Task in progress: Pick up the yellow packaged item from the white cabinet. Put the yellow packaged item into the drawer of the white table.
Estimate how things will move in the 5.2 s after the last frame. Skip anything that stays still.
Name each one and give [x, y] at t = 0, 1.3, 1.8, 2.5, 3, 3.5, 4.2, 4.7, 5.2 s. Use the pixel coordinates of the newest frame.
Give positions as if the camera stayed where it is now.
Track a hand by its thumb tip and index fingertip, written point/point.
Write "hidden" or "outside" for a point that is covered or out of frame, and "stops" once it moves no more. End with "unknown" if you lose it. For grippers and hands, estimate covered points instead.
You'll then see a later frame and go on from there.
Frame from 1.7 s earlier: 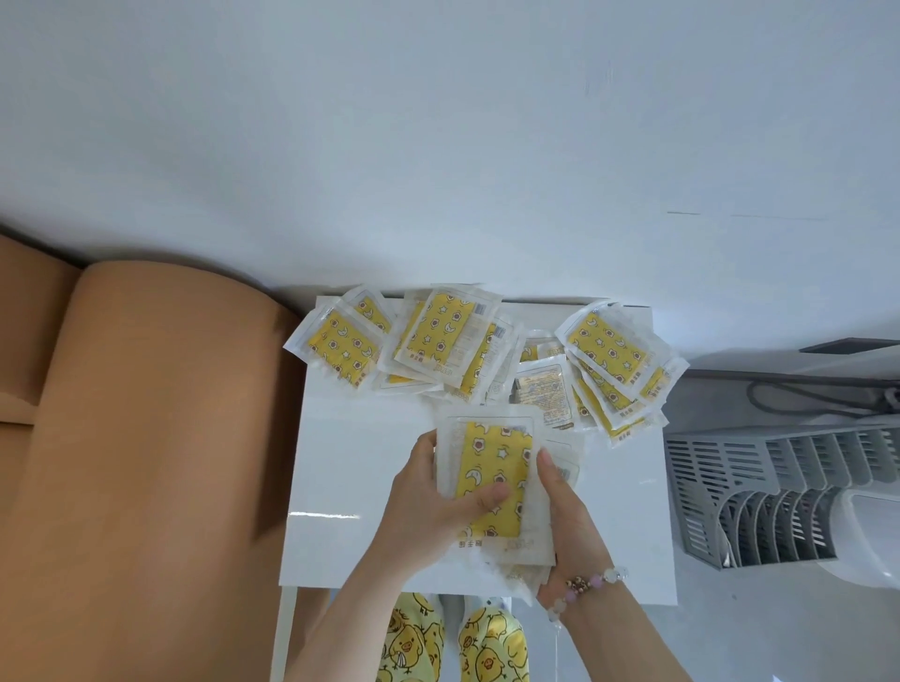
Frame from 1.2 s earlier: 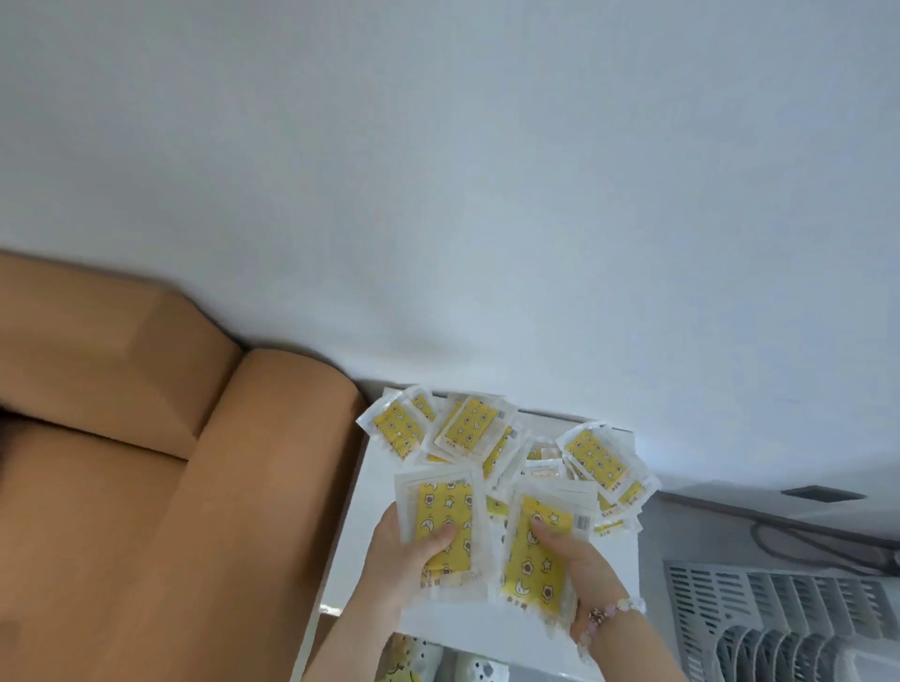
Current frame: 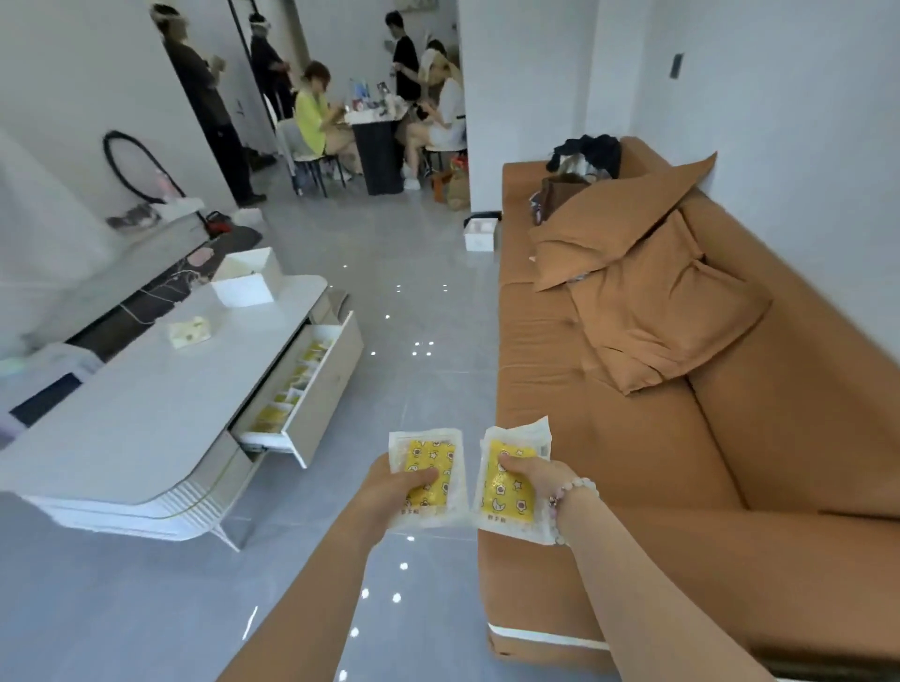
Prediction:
bunch of yellow patterned packets: [427, 475] [273, 384] [271, 347] [282, 338] [280, 371] [271, 416] [262, 425] stops
bunch of yellow patterned packets: [512, 482] [328, 370] [315, 327] [321, 300] [312, 316] [314, 362] [309, 371] [306, 383] [294, 385]
left hand: [439, 476]/[435, 465] [277, 374]/[272, 373] [271, 338]/[271, 341] [281, 327]/[278, 335] [277, 361]/[273, 374] [265, 413]/[255, 424] [259, 427]/[251, 433] [255, 423]/[254, 428] [286, 379]/[283, 389]
right hand: [494, 463]/[504, 474] [304, 356]/[320, 368] [295, 317]/[309, 327] [300, 292]/[320, 306] [296, 315]/[310, 320] [299, 366]/[312, 373] [289, 371]/[307, 385] [286, 383]/[305, 387] [282, 385]/[294, 392]

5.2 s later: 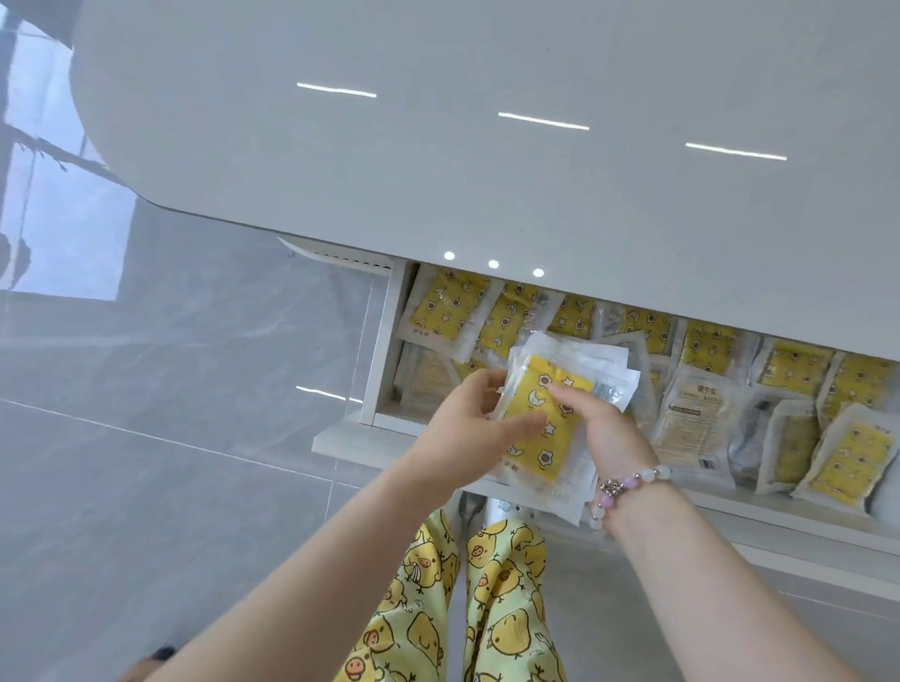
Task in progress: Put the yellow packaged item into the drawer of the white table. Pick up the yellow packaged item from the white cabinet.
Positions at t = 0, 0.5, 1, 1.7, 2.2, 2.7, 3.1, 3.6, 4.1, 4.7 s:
bunch of yellow patterned packets: [547, 420] [511, 332] [515, 313] [506, 329] [506, 329] hidden hidden hidden hidden hidden
left hand: [549, 414]/[527, 382] [505, 322]/[473, 294] [492, 318]/[482, 305] [254, 311]/[288, 276] unknown
right hand: [544, 381]/[548, 394] [558, 416]/[559, 431] [565, 446]/[570, 456] [637, 317]/[610, 295] unknown

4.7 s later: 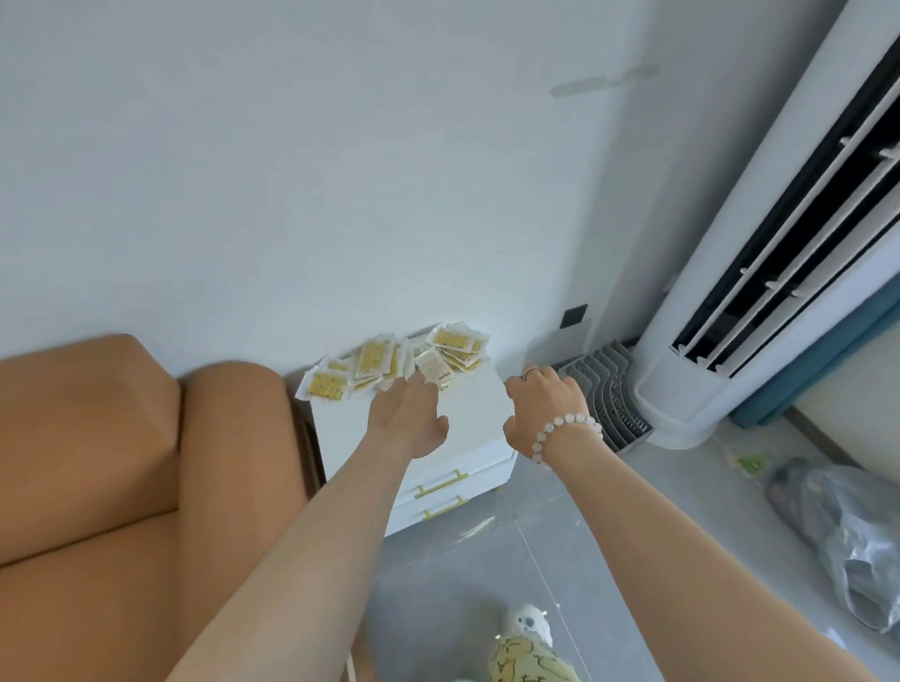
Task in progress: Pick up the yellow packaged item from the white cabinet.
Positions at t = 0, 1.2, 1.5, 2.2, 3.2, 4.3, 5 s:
bunch of yellow patterned packets: [371, 357] [371, 357] [373, 356] [361, 364] [436, 370] [451, 389] [440, 384]
left hand: [444, 407]/[430, 393] [361, 364]/[344, 364] [378, 357]/[356, 359] [368, 366]/[349, 367] [439, 366]/[429, 374] [365, 366]/[342, 370] [431, 383]/[425, 382]
right hand: [513, 402]/[510, 384] [469, 382]/[466, 379] [433, 400]/[430, 393] [431, 406]/[426, 397] [421, 369]/[419, 384] [436, 383]/[435, 390] unknown

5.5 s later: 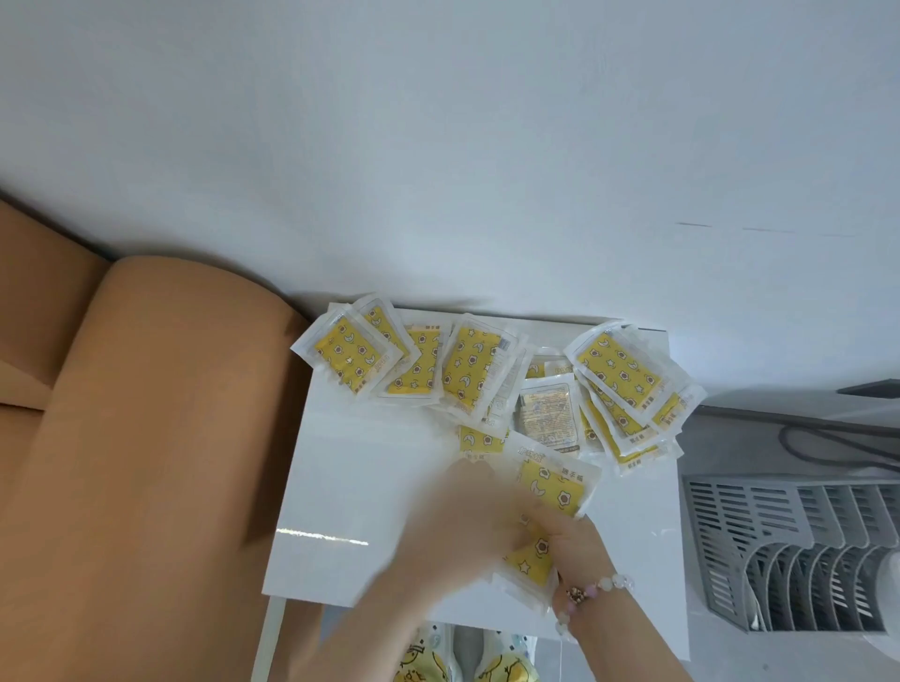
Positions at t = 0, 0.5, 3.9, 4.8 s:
bunch of yellow patterned packets: [543, 518] [537, 553] hidden [611, 552]
bunch of yellow patterned packets: [347, 352] [345, 346] [542, 506] [513, 525]
left hand: [532, 521]/[499, 502] [375, 346]/[321, 380] [552, 508]/[536, 483] [526, 513]/[478, 475]
right hand: [506, 495]/[499, 494] [504, 526]/[506, 523] unknown

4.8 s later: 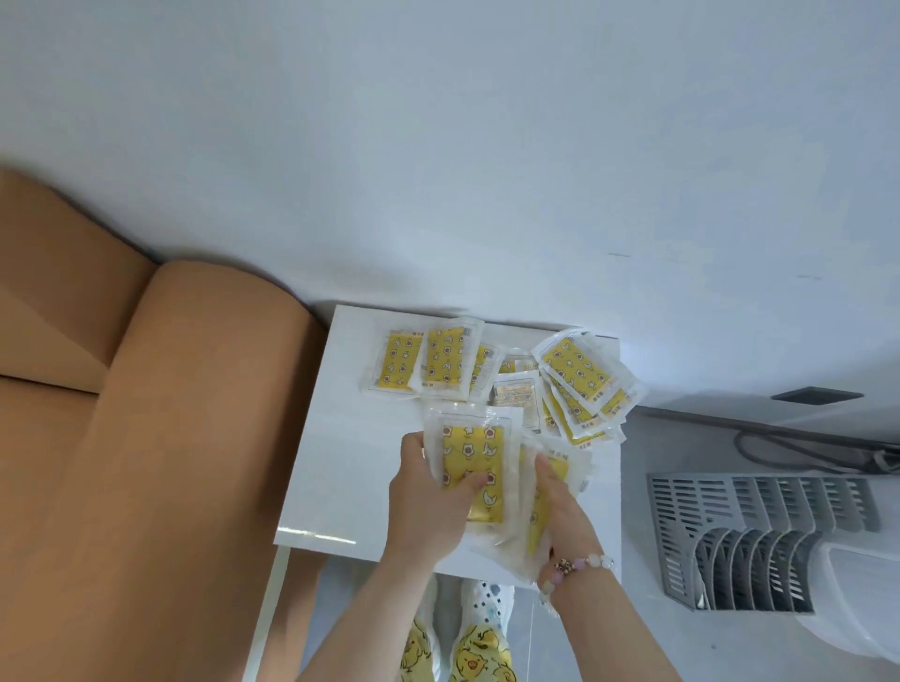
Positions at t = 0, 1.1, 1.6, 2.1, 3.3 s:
bunch of yellow patterned packets: [550, 499] outside outside hidden hidden
bunch of yellow patterned packets: [472, 471] outside hidden hidden hidden
left hand: [485, 467]/[449, 437] outside unknown
right hand: [516, 449]/[502, 477] outside unknown

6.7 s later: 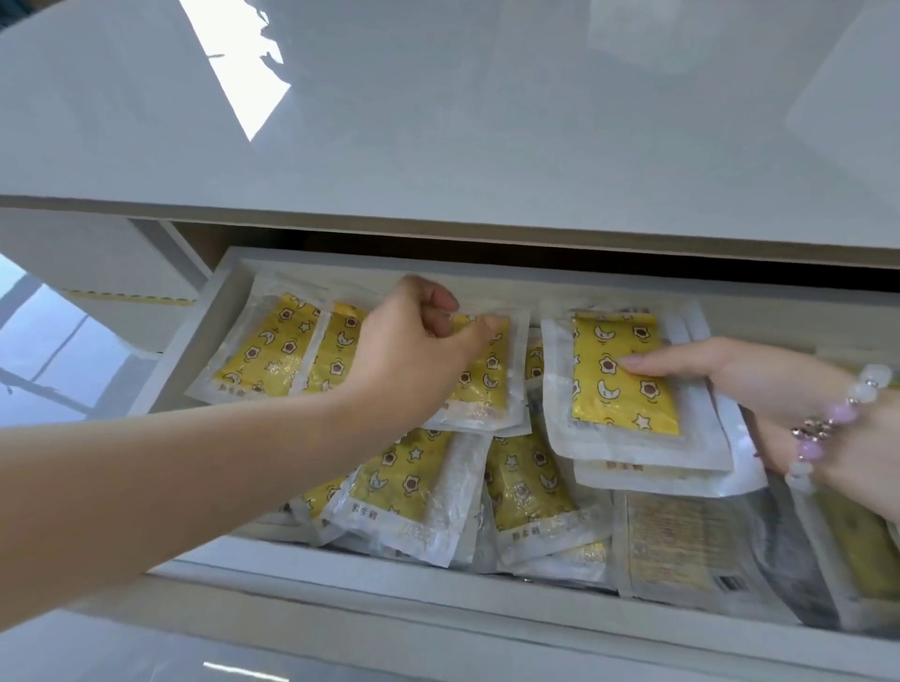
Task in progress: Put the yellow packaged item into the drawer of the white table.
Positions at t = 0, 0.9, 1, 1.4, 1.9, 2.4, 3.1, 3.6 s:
bunch of yellow patterned packets: [626, 375] [557, 372] [560, 371] [549, 373] [549, 364] [557, 342] [557, 342] hidden
bunch of yellow patterned packets: [477, 366] [464, 341] [464, 341] [464, 341] [464, 341] [464, 341] [464, 341] hidden
left hand: [500, 311]/[465, 305] [558, 366]/[522, 371] [553, 369]/[510, 371] [551, 364]/[509, 335] [514, 374]/[533, 378] [517, 397]/[506, 329] unknown
right hand: [618, 409]/[584, 400] [610, 380]/[622, 384] [606, 384]/[616, 390] [601, 393]/[608, 399] [539, 434]/[525, 362] [564, 425]/[562, 364] unknown

